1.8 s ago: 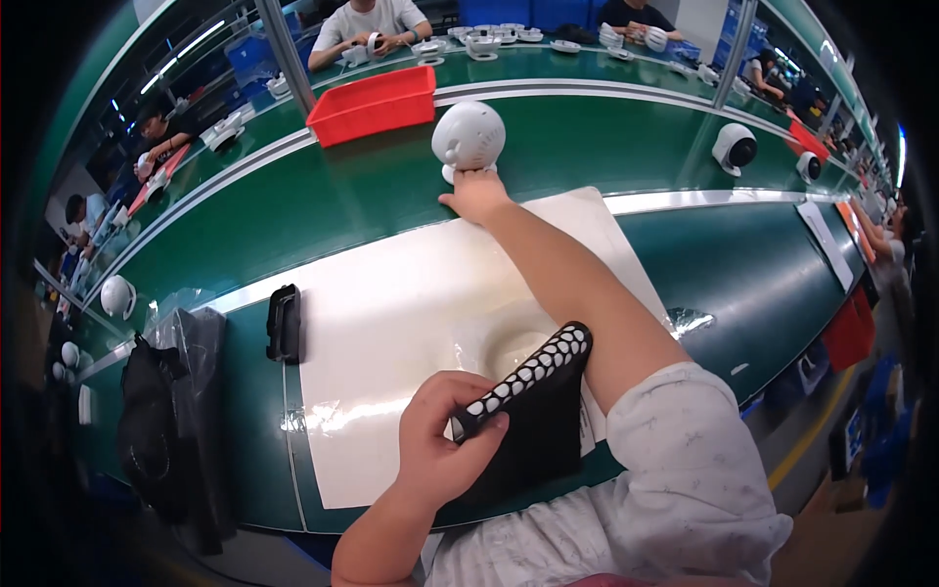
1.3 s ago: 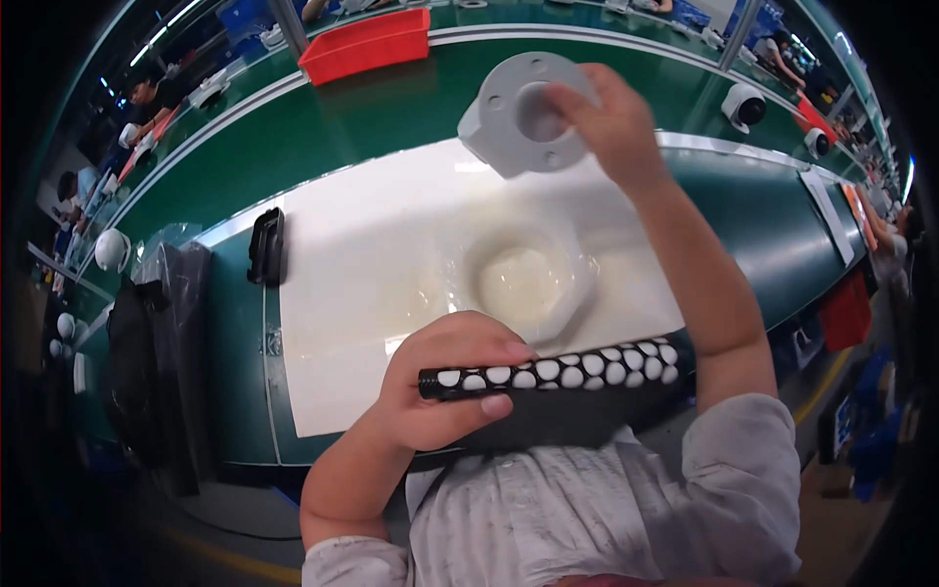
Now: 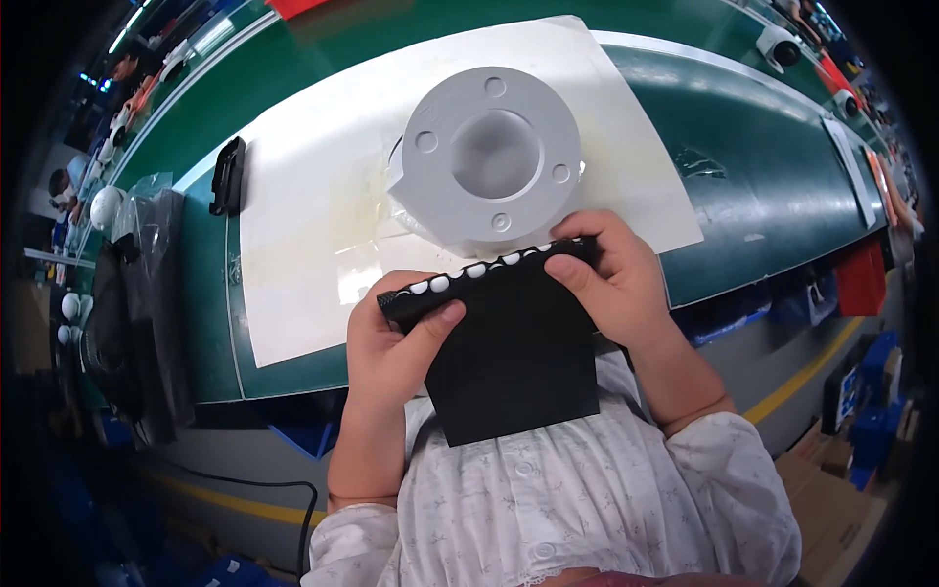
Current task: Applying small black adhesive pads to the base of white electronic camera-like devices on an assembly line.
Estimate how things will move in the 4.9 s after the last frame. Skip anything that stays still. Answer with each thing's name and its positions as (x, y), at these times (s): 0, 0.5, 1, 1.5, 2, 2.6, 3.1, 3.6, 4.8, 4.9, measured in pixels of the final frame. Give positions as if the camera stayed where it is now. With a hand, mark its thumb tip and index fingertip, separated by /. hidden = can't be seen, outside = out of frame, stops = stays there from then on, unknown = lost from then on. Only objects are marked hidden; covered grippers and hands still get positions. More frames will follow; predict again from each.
small black adhesive pad: hidden hidden hidden hidden (479, 139) (447, 148) stops
small black adhesive pad: hidden hidden hidden hidden (476, 58) (500, 173) (511, 239) (489, 253) stops
left hand: (459, 311)/(439, 286) (465, 310)/(449, 307) (475, 317)/(461, 309) (487, 315)/(480, 292) (487, 318)/(480, 294) (489, 318)/(478, 299) (494, 317)/(472, 302) (490, 321)/(474, 302) (478, 318)/(459, 308) (476, 320)/(457, 312)
right hand: (552, 267)/(559, 239) (543, 286)/(546, 274) (548, 285)/(545, 246) (535, 97)/outside (498, 143)/(471, 54) (509, 196)/(468, 168) (529, 242)/(527, 227) (509, 334)/(516, 254) (574, 280)/(580, 228) (587, 260)/(605, 184)

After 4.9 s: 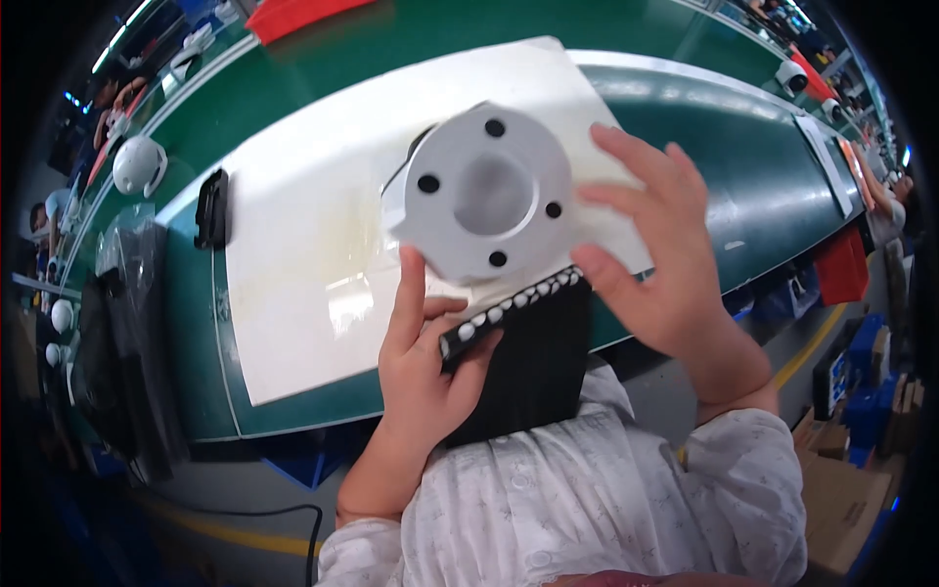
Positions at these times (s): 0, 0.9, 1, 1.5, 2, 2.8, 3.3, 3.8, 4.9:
white camera-like device: (481, 194) (443, 184) (432, 119) outside (590, 17) stops
black adhesive pad sheet: (525, 360) (408, 364) (397, 362) (373, 351) (372, 355) (339, 230) (344, 239) (336, 243) (329, 248)
small black adhesive pad: (428, 183) (353, 151) (369, 86) hidden hidden hidden hidden hidden hidden
small black adhesive pad: (497, 258) (406, 243) (401, 176) hidden hidden hidden hidden hidden hidden
small black adhesive pad: (553, 210) (472, 207) (471, 152) hidden hidden hidden hidden hidden hidden
left hand: (486, 330)/(469, 321) (353, 368)/(333, 359) (342, 368)/(320, 348) (333, 360)/(319, 341) (326, 339)/(313, 312) (282, 182)/(289, 169) (283, 190)/(278, 175) (273, 185)/(274, 197) (261, 189)/(269, 179)
right hand: (590, 250)/(600, 178) (404, 133)/(406, 111) (410, 80)/(414, 66) (423, 50)/(425, 44) (442, 80)/(452, 55) (369, 156)/(364, 98) (358, 162)/(356, 141) (352, 161)/(357, 159) (334, 171)/(341, 145)

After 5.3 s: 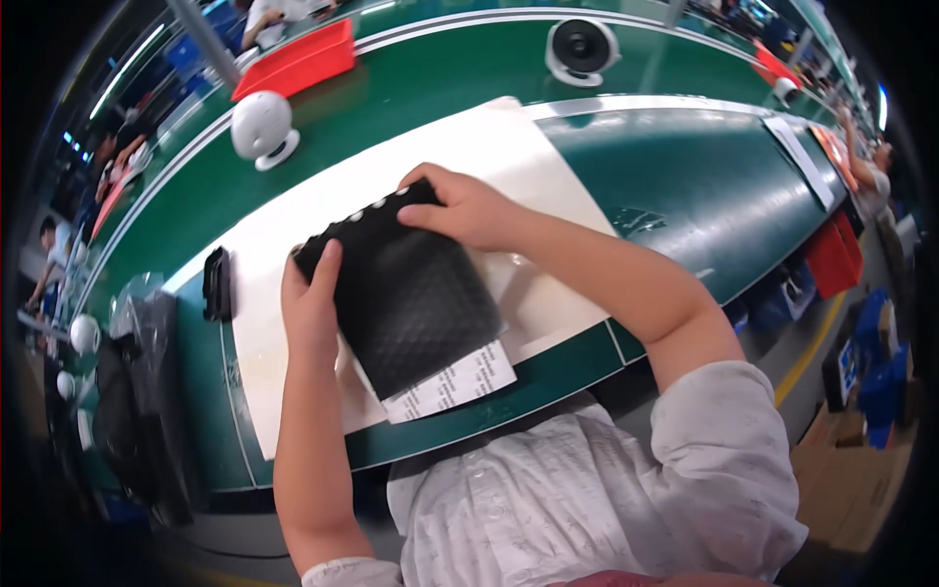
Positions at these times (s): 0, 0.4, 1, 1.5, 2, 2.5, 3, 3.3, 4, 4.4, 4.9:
white camera-like device: (264, 129) (264, 129) (264, 129) (264, 129) (264, 129) (264, 129) (371, 80) (391, 76) (405, 224) (435, 247) (435, 247)
black adhesive pad sheet: (406, 291) (402, 292) (410, 291) (411, 289) (416, 290) (332, 349) (337, 420) (321, 412) (367, 459) (440, 440) (461, 429)
left hand: (332, 243)/(329, 237) (331, 242)/(330, 241) (338, 235)/(337, 244) (344, 236)/(337, 242) (358, 245)/(336, 235) (234, 343)/(215, 315) (264, 419)/(249, 404) (266, 423)/(256, 409) (294, 468)/(271, 435) (395, 441)/(358, 419) (426, 422)/(391, 395)

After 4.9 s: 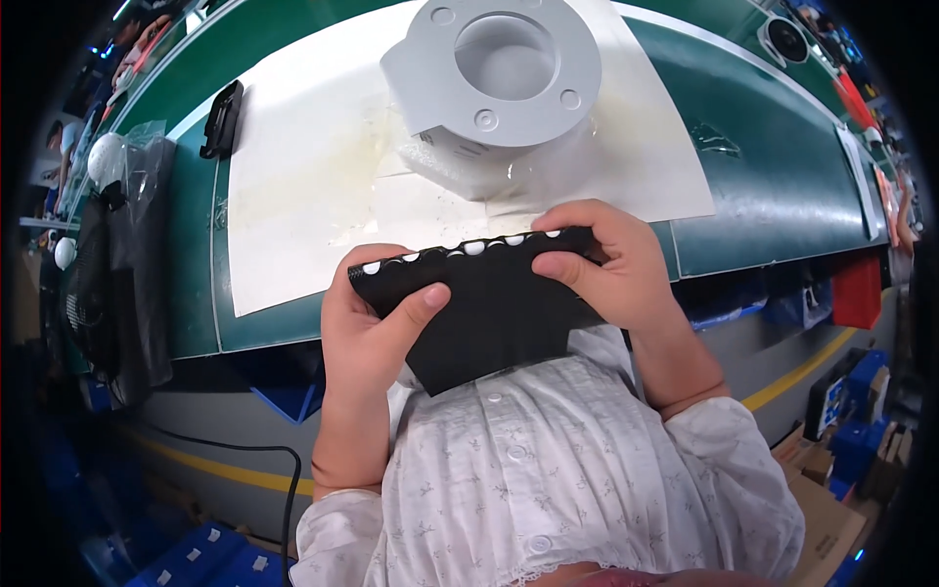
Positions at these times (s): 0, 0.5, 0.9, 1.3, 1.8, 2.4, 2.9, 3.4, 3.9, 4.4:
black adhesive pad sheet: (484, 305) (485, 297) (483, 301) (477, 307) (531, 274) (535, 279) (523, 282) stops
small black adhesive pad: hidden hidden hidden hidden outside (537, 2) (555, 22) stops
small black adhesive pad: hidden hidden hidden hidden hidden hidden hidden hidden (546, 103) (518, 158)
left hand: (443, 288)/(405, 246) (449, 278)/(421, 264) (452, 277)/(427, 263) (455, 279)/(430, 264) (493, 244)/(482, 211) (501, 255)/(493, 223) (497, 258)/(485, 226) (501, 260)/(490, 231) (504, 261)/(491, 227) (500, 260)/(487, 224)
right hand: (543, 271)/(543, 218) (576, 234)/(592, 228) (556, 242)/(595, 179) (523, 253)/(545, 224) unknown

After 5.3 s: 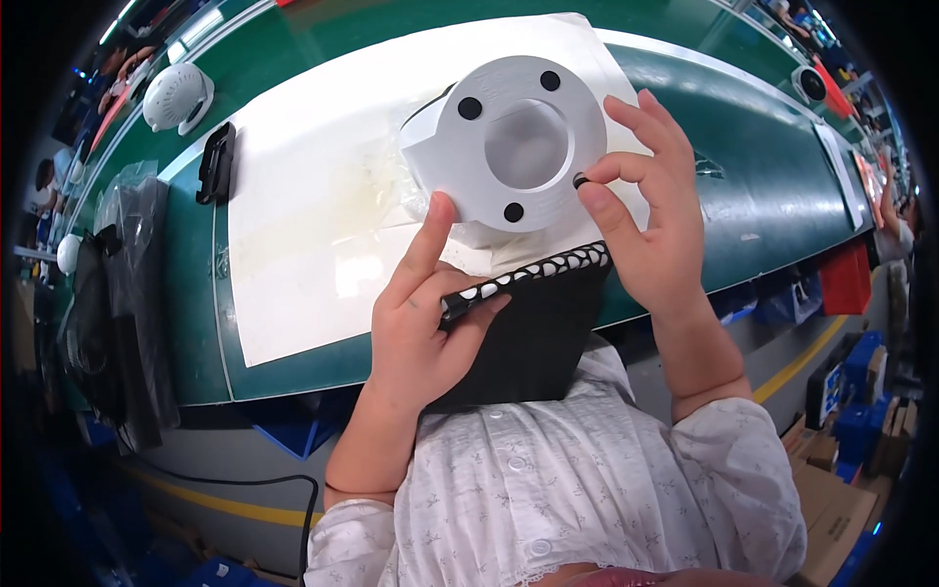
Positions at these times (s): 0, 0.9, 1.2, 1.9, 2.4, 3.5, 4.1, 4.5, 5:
white camera-like device: (509, 147) (509, 147) (497, 156) outside outside stops
white camera-like device: (178, 98) (178, 98) (178, 98) (178, 98) (178, 98) (178, 98) (178, 98) (178, 98) outside
black adhesive pad sheet: (525, 327) (521, 332) (523, 337) (504, 319) (492, 323) (503, 295) (505, 296) (470, 312) (477, 295)
left hand: (493, 297)/(473, 283) (492, 304)/(476, 287) (494, 308)/(478, 291) (466, 323)/(449, 312) (455, 311)/(440, 288) (455, 266)/(433, 248) (454, 263)/(439, 263) (429, 287)/(417, 290) (432, 285)/(420, 291)
right hand: (588, 189)/(592, 176) (642, 195)/(601, 166) (535, 114)/(531, 103) (482, 5)/outside (515, 45)/(517, 34) (528, 237)/(517, 201) (528, 237)/(517, 207) (431, 79)/(421, 59) (363, 42)/(369, 19)

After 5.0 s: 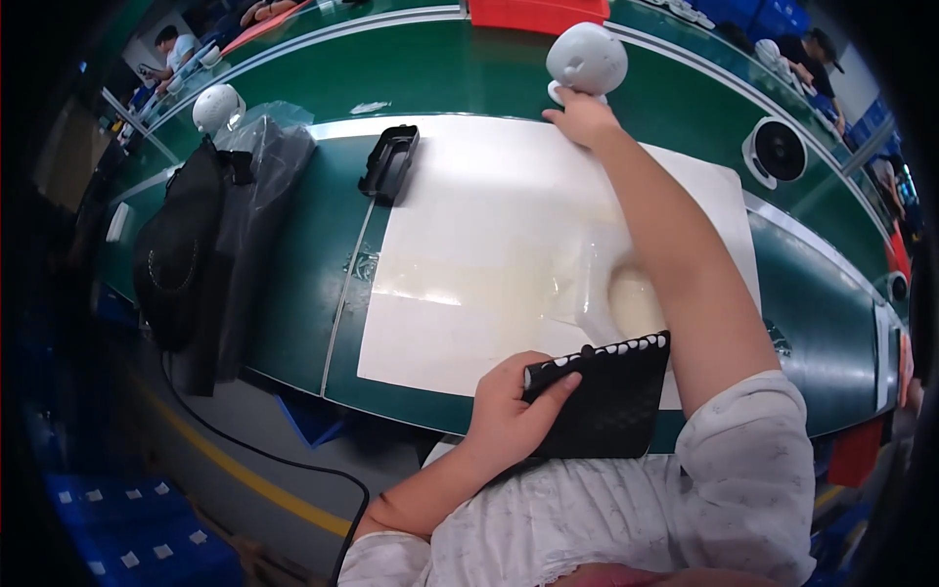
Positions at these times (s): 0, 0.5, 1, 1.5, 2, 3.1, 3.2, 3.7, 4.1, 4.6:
white camera-like device: (585, 65) (667, 164) (688, 305) stops
black adhesive pad sheet: (602, 399) (596, 416) (634, 429) (635, 442) (633, 442) (634, 432) (636, 430) (640, 430) (638, 429) (632, 432)
small black adhesive pad: hidden hidden hidden hidden hidden (731, 237) (730, 252) (755, 214) (746, 240) (694, 280)
small black adhesive pad: hidden hidden hidden hidden hidden (758, 192) (737, 231) (778, 192) (735, 236) (722, 207)
left hand: (569, 377)/(554, 377) (569, 395)/(557, 389) (595, 414)/(603, 405) (609, 408)/(608, 404) (613, 403)/(599, 398) (614, 406)/(611, 395) (615, 408)/(616, 395) (619, 410)/(618, 396) (614, 407)/(613, 393) (613, 408)/(609, 392)
right hand: (550, 109)/(559, 89) (687, 135)/(683, 135) (733, 284)/(721, 260) (666, 408)/(675, 401) (674, 415)/(682, 411) (751, 279)/(774, 195) (752, 291)/(767, 246) (765, 276)/(787, 197) (754, 300)/(763, 263) (708, 279)/(731, 217)

